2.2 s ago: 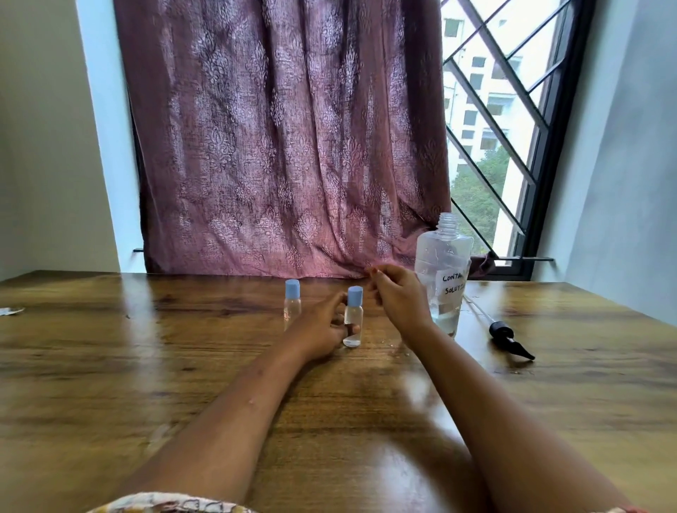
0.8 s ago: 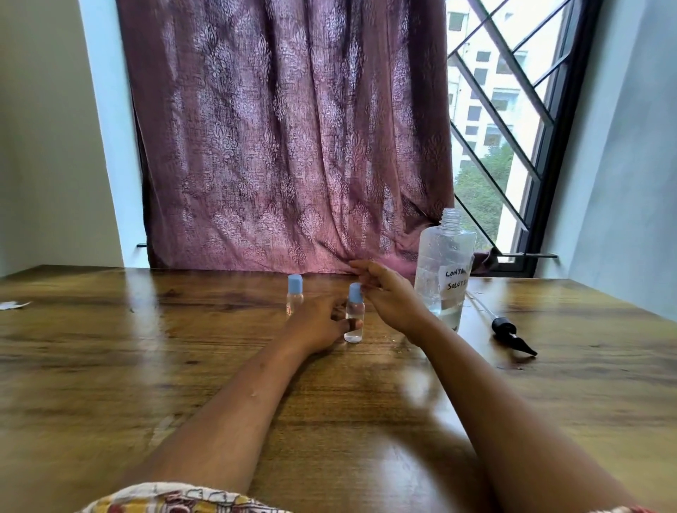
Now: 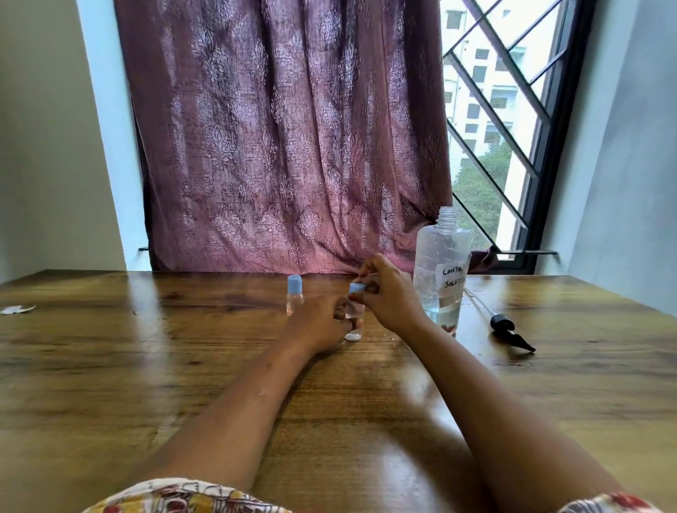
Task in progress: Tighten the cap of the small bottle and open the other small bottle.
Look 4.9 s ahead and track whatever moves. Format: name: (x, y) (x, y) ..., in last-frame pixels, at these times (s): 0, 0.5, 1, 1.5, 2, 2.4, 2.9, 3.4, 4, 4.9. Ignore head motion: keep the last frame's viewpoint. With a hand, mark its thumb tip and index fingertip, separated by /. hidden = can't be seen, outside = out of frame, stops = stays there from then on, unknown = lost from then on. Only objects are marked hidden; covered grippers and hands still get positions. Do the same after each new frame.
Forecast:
small clear bottle: (294, 304) (294, 304) (294, 304) (296, 303) (336, 314) (351, 321) stops
small blue cap: (294, 285) (294, 285) (294, 285) (295, 285) (337, 290) (353, 292) stops
left hand: (361, 321)/(357, 309) (364, 324)/(364, 312) (348, 309)/(342, 287) (315, 305)/(289, 276) (353, 318)/(343, 293) (361, 330)/(353, 304) (361, 329)/(355, 303) (359, 330)/(356, 307) (360, 331)/(356, 308) (360, 331)/(349, 309)
right hand: (352, 296)/(361, 277) (352, 299)/(350, 286) (355, 288)/(367, 279) (356, 313)/(362, 275) (348, 304)/(375, 252) (335, 286)/(344, 291) (340, 293)/(337, 286) (341, 290)/(351, 282) (350, 292)/(336, 288) (341, 286)/(356, 285)

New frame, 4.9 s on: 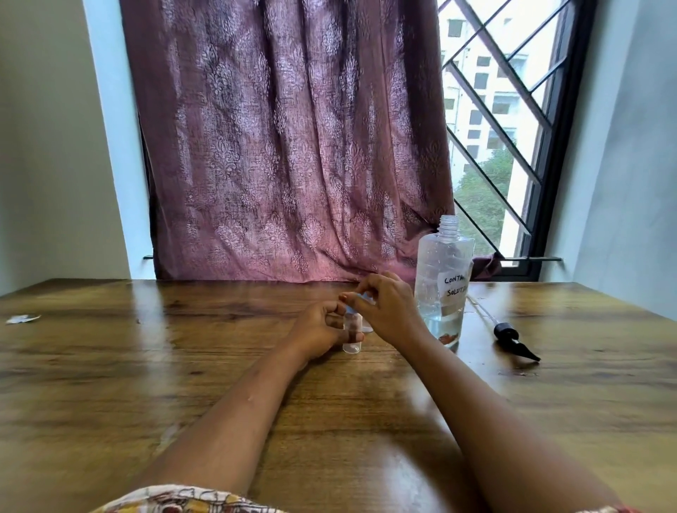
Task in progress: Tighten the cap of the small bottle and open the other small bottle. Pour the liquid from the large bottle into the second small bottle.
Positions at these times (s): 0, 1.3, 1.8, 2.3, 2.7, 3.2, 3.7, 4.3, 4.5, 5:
small clear bottle: (352, 330) (352, 329) (353, 328) (353, 328) (353, 325) (345, 324) (350, 324) (354, 324) (353, 324) (341, 322)
small blue cap: (352, 305) (353, 298) (355, 297) (355, 297) (375, 297) (378, 335) stops
large clear labeled bottle: (442, 283) (442, 283) (442, 283) (442, 283) (442, 283) (442, 283) (442, 283) (441, 284) (431, 282) (416, 296)
left hand: (362, 340)/(351, 318) (363, 339)/(359, 315) (364, 339)/(360, 312) (362, 340)/(360, 313) (362, 339)/(357, 314) (355, 335)/(351, 311) (359, 336)/(356, 318) (365, 334)/(359, 313) (364, 332)/(359, 309) (351, 328)/(344, 296)
right hand: (343, 295)/(358, 294) (345, 303)/(346, 291) (344, 305)/(345, 290) (343, 307)/(343, 290) (371, 303)/(372, 285) (379, 335)/(370, 324) (394, 256)/(395, 242) (407, 272)/(474, 240) (398, 284)/(450, 229) (393, 315)/(391, 252)

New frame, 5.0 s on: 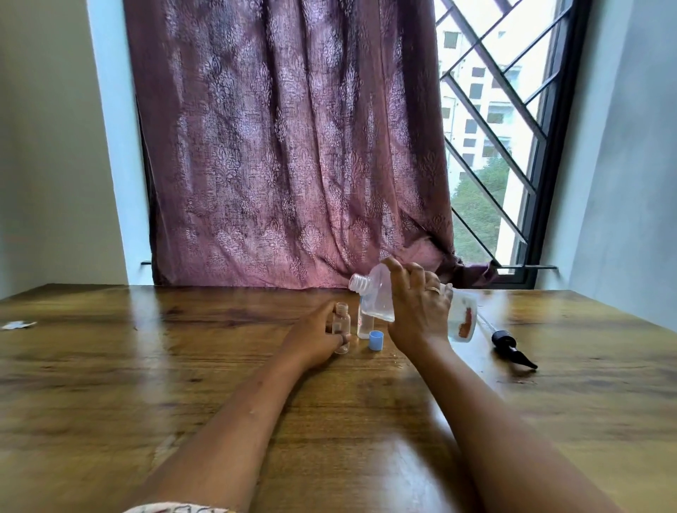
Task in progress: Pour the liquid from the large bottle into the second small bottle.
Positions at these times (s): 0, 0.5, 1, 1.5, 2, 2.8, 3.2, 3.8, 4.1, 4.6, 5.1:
large clear labeled bottle: (415, 304) (414, 300) (414, 298) (414, 294) stops
right hand: (392, 322)/(390, 259) (401, 315)/(380, 259) (399, 309)/(376, 259) (396, 312)/(372, 257) (400, 313)/(372, 257) stops

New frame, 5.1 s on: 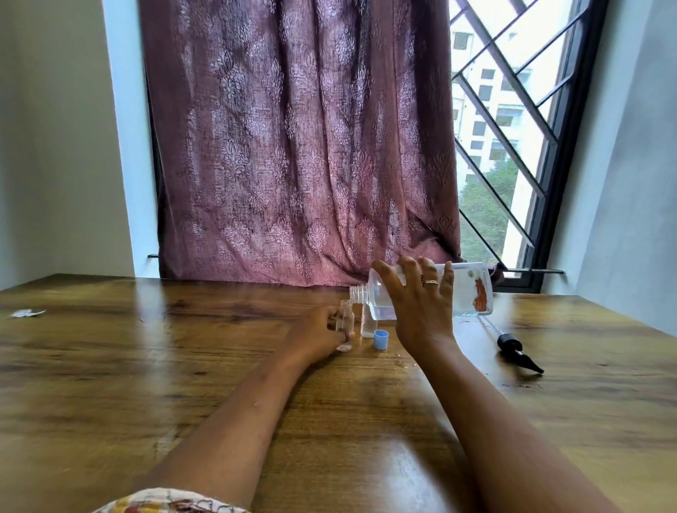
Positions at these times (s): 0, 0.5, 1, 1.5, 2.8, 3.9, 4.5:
left hand: (354, 334)/(348, 311) (356, 334)/(350, 313) (354, 336)/(351, 314) (355, 335)/(352, 315) (354, 347)/(346, 313) stops

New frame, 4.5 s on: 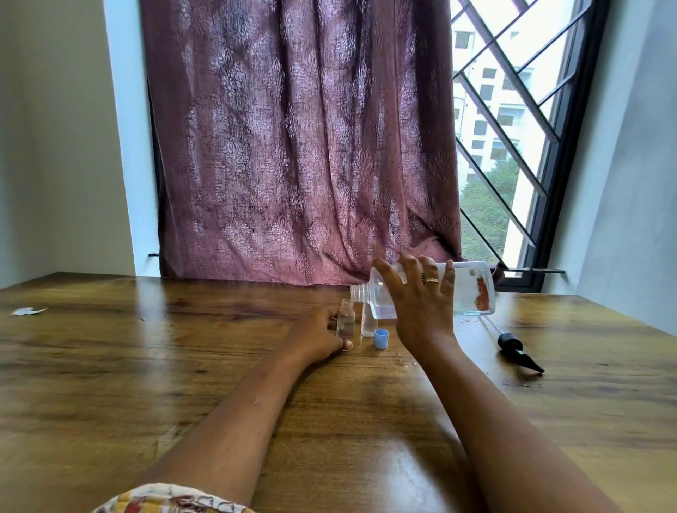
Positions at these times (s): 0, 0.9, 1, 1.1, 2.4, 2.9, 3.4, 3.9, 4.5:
left hand: (354, 347)/(351, 315) (354, 346)/(353, 313) (353, 345)/(352, 313) (353, 345)/(351, 312) (354, 346)/(349, 313) (353, 347)/(350, 314) (356, 345)/(343, 302) (357, 332)/(333, 273) (354, 328)/(334, 276)
right hand: (405, 309)/(379, 252) (405, 311)/(379, 253) (405, 310)/(379, 253) (405, 308)/(379, 252) (405, 308)/(379, 251) (404, 309)/(379, 251) (407, 304)/(381, 249) (382, 281)/(444, 224) (408, 255)/(467, 230)

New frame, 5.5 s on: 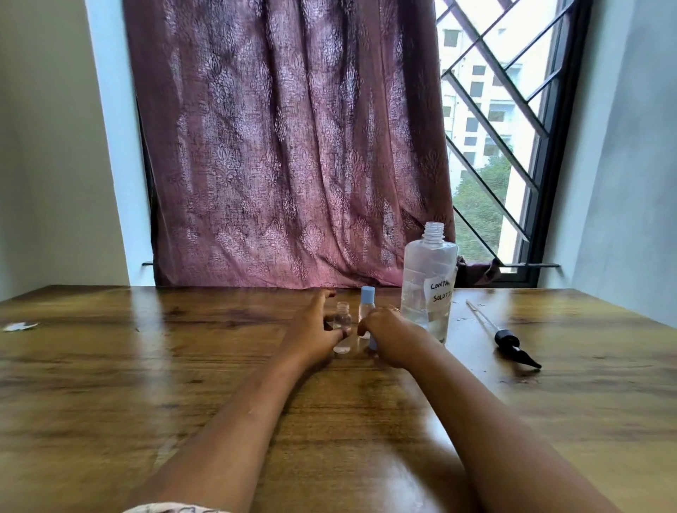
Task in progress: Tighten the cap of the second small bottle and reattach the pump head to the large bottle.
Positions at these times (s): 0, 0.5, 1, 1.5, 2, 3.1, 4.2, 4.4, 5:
small clear bottle: (342, 328) (343, 329) (350, 333) (350, 335) (353, 336) (351, 335) (329, 317) stops
small blue cap: (373, 342) (363, 310) (348, 303) (350, 309) (354, 308) (354, 308) (329, 294) stops
left hand: (353, 329)/(338, 291) (354, 331)/(338, 299) (357, 337)/(342, 291) (357, 340)/(339, 293) (361, 340)/(343, 297) (360, 338)/(338, 300) (325, 324)/(297, 279) (322, 325)/(294, 279) (329, 324)/(303, 281)
right hand: (372, 336)/(361, 324) (361, 317)/(360, 308) (344, 306)/(335, 311) (353, 315)/(336, 296) (359, 274)/(344, 281) (348, 309)/(338, 290) (327, 299)/(331, 281) (362, 286)/(360, 270) (365, 313)/(366, 285)

